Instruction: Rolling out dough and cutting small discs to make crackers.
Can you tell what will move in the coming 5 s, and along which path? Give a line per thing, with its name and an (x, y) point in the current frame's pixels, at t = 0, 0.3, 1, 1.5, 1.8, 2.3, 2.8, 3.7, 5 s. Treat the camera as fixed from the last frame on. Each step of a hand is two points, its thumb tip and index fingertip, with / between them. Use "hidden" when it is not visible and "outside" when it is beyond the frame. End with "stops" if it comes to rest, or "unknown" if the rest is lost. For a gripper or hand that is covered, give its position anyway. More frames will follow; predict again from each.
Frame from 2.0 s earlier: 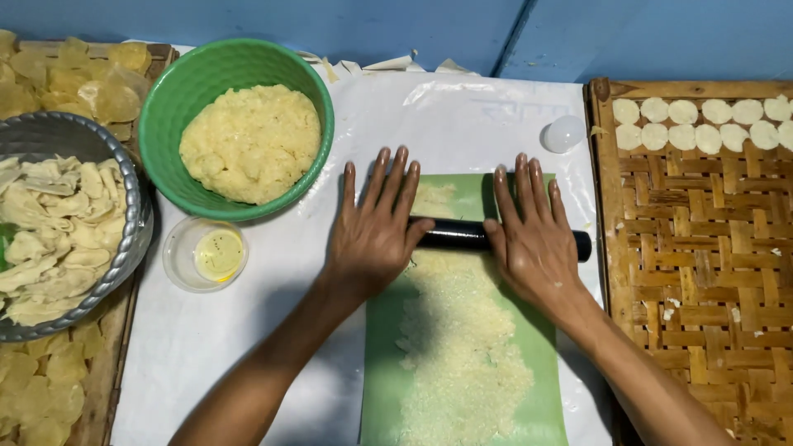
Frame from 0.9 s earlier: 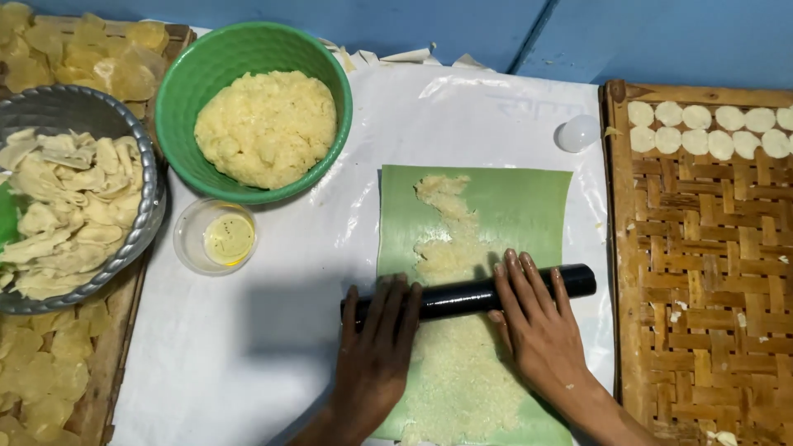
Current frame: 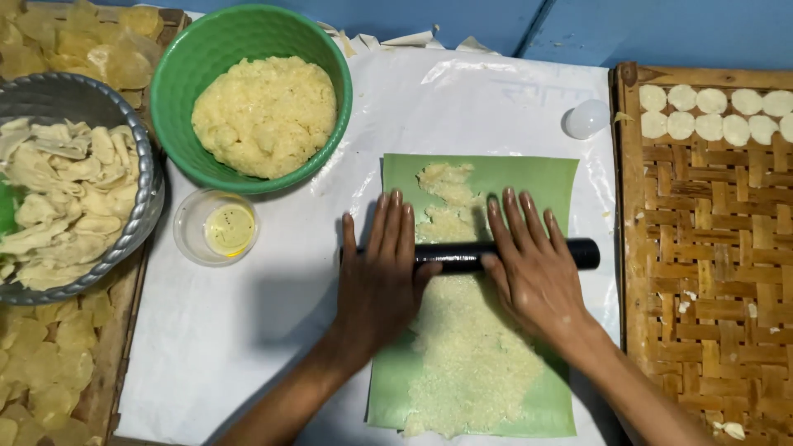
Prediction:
black rolling pin: (470, 258) (473, 250) (468, 271) (468, 296) (470, 231) (471, 285) (474, 301) (482, 282) (484, 270)
left hand: (447, 267)/(409, 206) (453, 252)/(425, 189) (446, 271)/(413, 215) (446, 334)/(424, 279) (455, 197)/(413, 141) (458, 337)/(430, 267) (456, 270)/(414, 208) (465, 248)/(436, 187) (457, 244)/(414, 193)
right hand: (481, 257)/(488, 204) (481, 248)/(494, 190) (490, 267)/(494, 215) (499, 328)/(509, 273) (488, 191)/(504, 141) (508, 329)/(513, 269) (505, 267)/(523, 213) (519, 279)/(532, 219) (496, 229)/(506, 172)

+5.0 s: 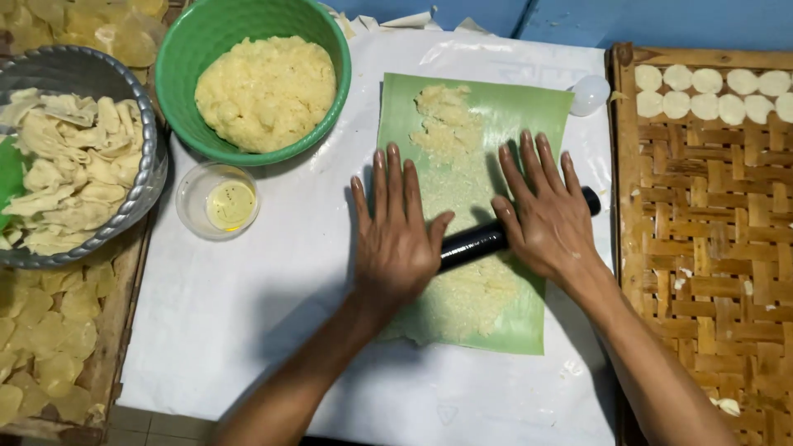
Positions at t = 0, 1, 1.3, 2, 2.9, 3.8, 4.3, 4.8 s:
black rolling pin: (481, 240) (447, 199) (432, 201) (475, 270) (449, 236) (417, 132) (366, 114) (362, 115)
green sheet with flattened dough: (466, 213) (451, 193) (446, 192) (446, 192) (446, 192) (459, 211) (470, 217) (470, 217)
small white round cutter cup: (589, 94) (589, 94) (589, 94) (589, 94) (589, 94) (589, 94) (602, 95) (446, 235)
left hand: (454, 212)/(411, 164) (408, 234)/(413, 193) (395, 185)/(369, 150) (467, 331)/(436, 282) (405, 222)/(366, 171) (386, 201)/(363, 165) (357, 169)/(364, 140) (363, 178)/(367, 159)
right hand: (492, 201)/(501, 146) (458, 346)/(464, 316) (432, 141)/(436, 98) (515, 291)/(506, 246) (432, 198)/(430, 144) (533, 354)/(531, 336) (603, 113)/(609, 53) (442, 255)/(458, 221)

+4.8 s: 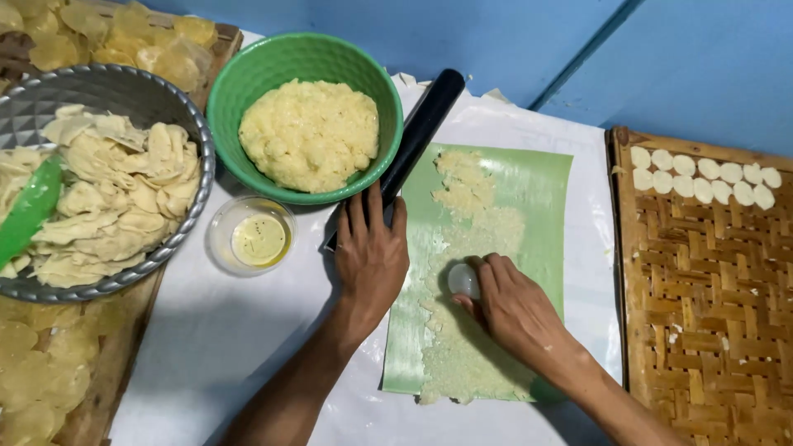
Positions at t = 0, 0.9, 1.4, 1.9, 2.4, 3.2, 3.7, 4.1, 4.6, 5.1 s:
small white round cutter cup: (463, 280) (462, 269) (450, 302) (459, 303) (456, 339) (489, 361) (489, 360) (460, 344) (459, 341) (491, 330)
right hand: (456, 299)/(471, 267) (457, 284)/(471, 260) (435, 317)/(464, 297) (455, 310)/(462, 291) (437, 347)/(473, 331) (476, 377)/(497, 345) (478, 368)/(496, 347) (446, 358)/(469, 329) (443, 356)/(466, 329) (483, 344)/(496, 313)

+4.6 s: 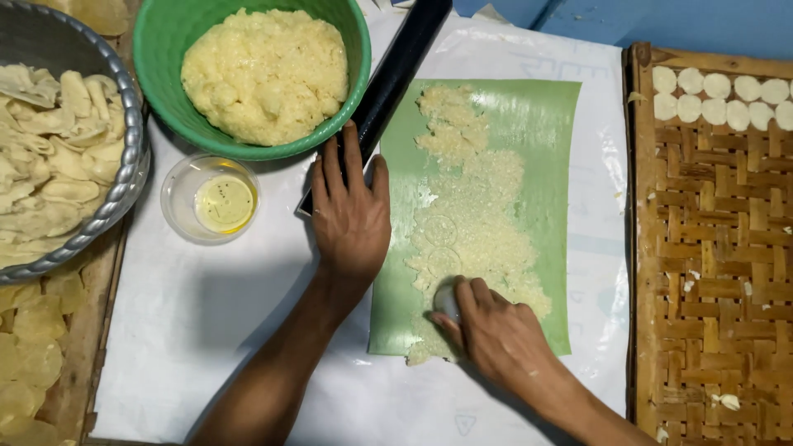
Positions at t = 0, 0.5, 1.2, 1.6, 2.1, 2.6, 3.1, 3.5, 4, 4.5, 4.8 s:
small white round cutter cup: (449, 300) (483, 287) (488, 269) (465, 250) (471, 225) (450, 196) (500, 204) (478, 216) (497, 192) (488, 175) (518, 167)
right hand: (432, 316)/(456, 287) (474, 302)/(488, 269) (479, 283)/(497, 256) (451, 261)/(483, 241) (461, 240)/(479, 216) (438, 210)/(460, 187) (492, 218)/(504, 197) (468, 227)/(492, 212) (488, 205)/(507, 190) (476, 183)/(498, 175) (510, 178)/(530, 163)

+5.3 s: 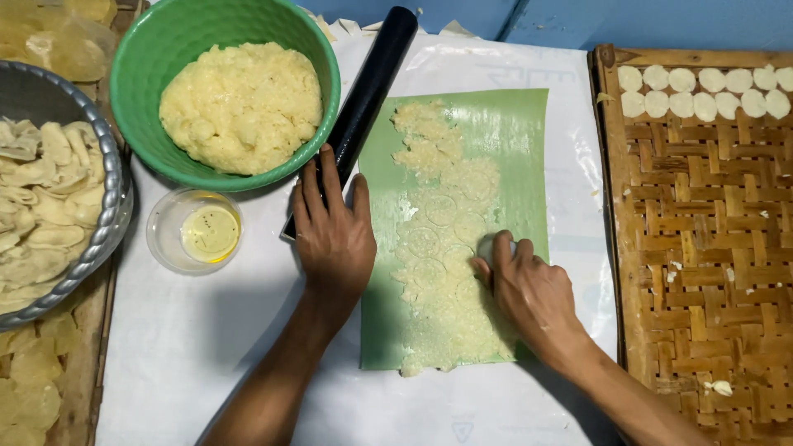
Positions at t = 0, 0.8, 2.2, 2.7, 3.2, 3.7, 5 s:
black rolling pin: (351, 124) (337, 131) stops
green sheet with flattened dough: (455, 227) (459, 229) (490, 214) (493, 214) (489, 214) (501, 205) (498, 209)
small white round cutter cup: (489, 251) (603, 172) hidden hidden hidden hidden hidden
small dough disc: hidden (476, 228) (476, 228) (551, 222) (585, 210) (645, 172) (644, 121)
left hand: (355, 187)/(356, 179) (384, 246)/(364, 217) (401, 183)/(415, 194) (401, 188)/(414, 198) (405, 186)/(414, 196) (443, 166)/(439, 160) (437, 176)/(397, 183)
right hand: (478, 265)/(505, 245) (562, 194)/(585, 153) (554, 232)/(553, 221) (538, 234)/(547, 212) (584, 219)/(585, 209) (650, 171)/(639, 164) (653, 123)/(659, 104)

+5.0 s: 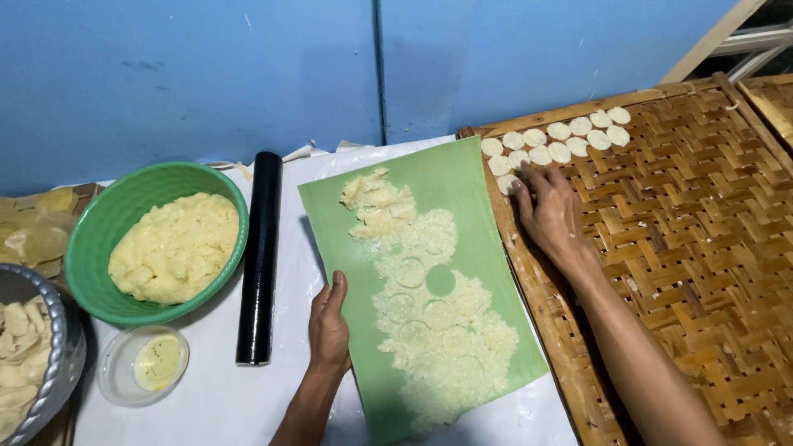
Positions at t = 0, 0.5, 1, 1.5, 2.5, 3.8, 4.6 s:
small dough disc: (410, 271) (410, 271) (422, 273) (511, 215) (531, 179) stops
small dough disc: (435, 240) (435, 240) (435, 240) (435, 240) (435, 240) (447, 248) (453, 248)
left hand: (339, 277)/(327, 285) (342, 282)/(352, 286) (336, 281)/(354, 284) (343, 268)/(334, 273) (346, 271)/(339, 276) (342, 277)/(360, 285) (350, 271)/(349, 268)
right hand: (519, 182)/(522, 165) (429, 286)/(419, 269) (427, 284)/(426, 266) (521, 211)/(519, 203) (505, 210)/(502, 193) (459, 263)/(461, 252) (473, 265)/(475, 254)

